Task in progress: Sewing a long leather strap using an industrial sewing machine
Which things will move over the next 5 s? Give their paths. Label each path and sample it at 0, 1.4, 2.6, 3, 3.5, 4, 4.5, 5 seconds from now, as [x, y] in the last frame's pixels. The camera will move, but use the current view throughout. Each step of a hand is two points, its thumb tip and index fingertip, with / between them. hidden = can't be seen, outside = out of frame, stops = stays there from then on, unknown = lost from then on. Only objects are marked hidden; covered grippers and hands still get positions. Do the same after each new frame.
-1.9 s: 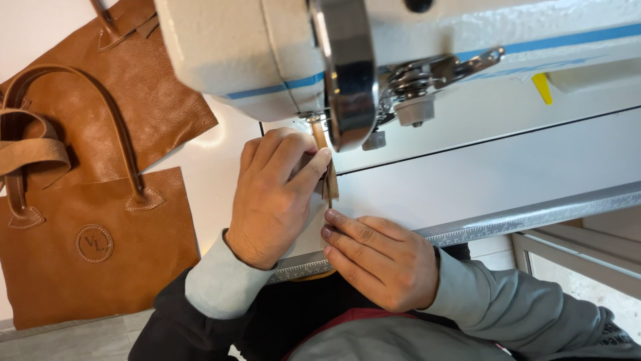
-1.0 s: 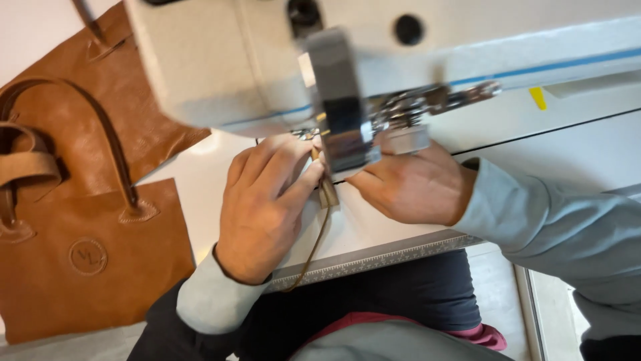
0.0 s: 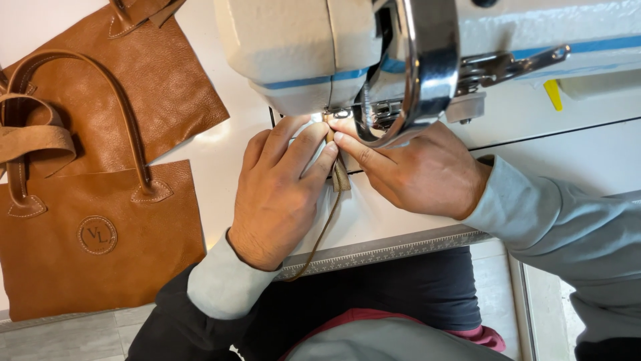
tan leather strap with filler cord: [337, 166] [336, 162] [333, 151] [335, 148] [333, 142] [332, 133] stops
left hand: [331, 154]/[335, 139] [315, 152]/[325, 140] [317, 141]/[328, 127] [323, 146]/[333, 134] [327, 145]/[335, 144] [341, 148]/[329, 152] [341, 159]/[331, 148] [343, 164]/[333, 140]
right hand: [370, 151]/[335, 128] [377, 152]/[335, 139] [361, 183]/[348, 166] [367, 186]/[343, 176] [360, 198]/[342, 181] [367, 200]/[353, 184] [375, 159]/[334, 139] [368, 156]/[333, 131]

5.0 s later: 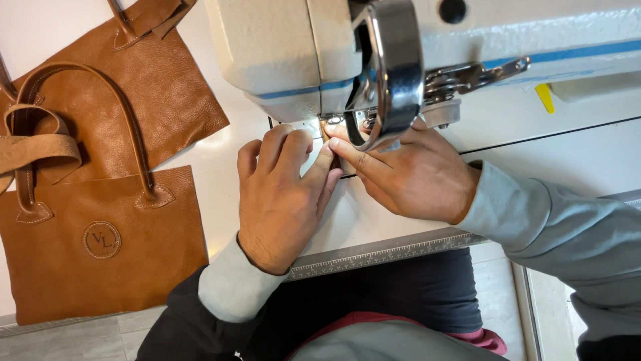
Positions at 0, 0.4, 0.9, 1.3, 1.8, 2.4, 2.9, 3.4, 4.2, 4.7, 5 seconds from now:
left hand: [340, 167]/[329, 145] [339, 163]/[327, 142] [338, 155]/[325, 140] [326, 155]/[330, 138] [329, 146]/[332, 156] [333, 161]/[330, 153] [338, 172]/[326, 151] [336, 166]/[323, 145] [331, 155]/[328, 139] [324, 154]/[327, 151] [332, 156]/[338, 138]
right hand: [364, 159]/[330, 136] [366, 156]/[333, 133] [375, 157]/[390, 172] [374, 176]/[349, 172] [368, 183]/[348, 176] [382, 164]/[334, 146] [375, 152]/[332, 138] [366, 153]/[331, 136] [374, 169]/[349, 158] [359, 180]/[331, 164] [358, 178]/[332, 162]

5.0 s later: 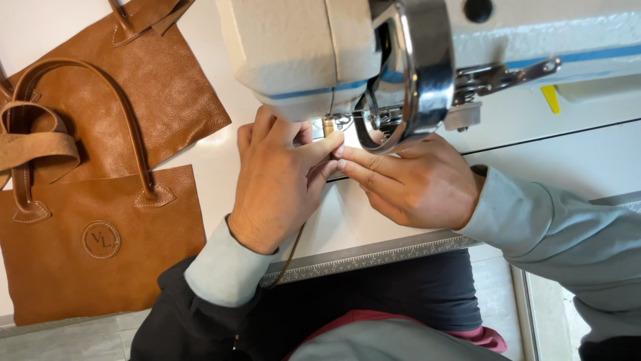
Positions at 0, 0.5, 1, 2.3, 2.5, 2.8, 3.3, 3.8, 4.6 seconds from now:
tan leather strap with filler cord: [330, 130] [328, 135] [330, 133] [327, 125] [326, 123] [328, 124] [325, 123] [317, 121] hidden
left hand: [335, 157]/[342, 139] [323, 140]/[326, 145] [326, 143]/[322, 154] [311, 134]/[323, 127] [306, 133]/[325, 121] [312, 131]/[321, 131] [322, 131]/[322, 132] [304, 132]/[318, 128] [309, 122]/[301, 143]
right hand: [361, 179]/[336, 163] [371, 183]/[357, 174] [363, 183]/[339, 168] [362, 174]/[335, 153] [360, 173]/[336, 151] [359, 171]/[335, 144] [355, 177]/[330, 138] [368, 178]/[356, 152] [393, 167]/[391, 135]

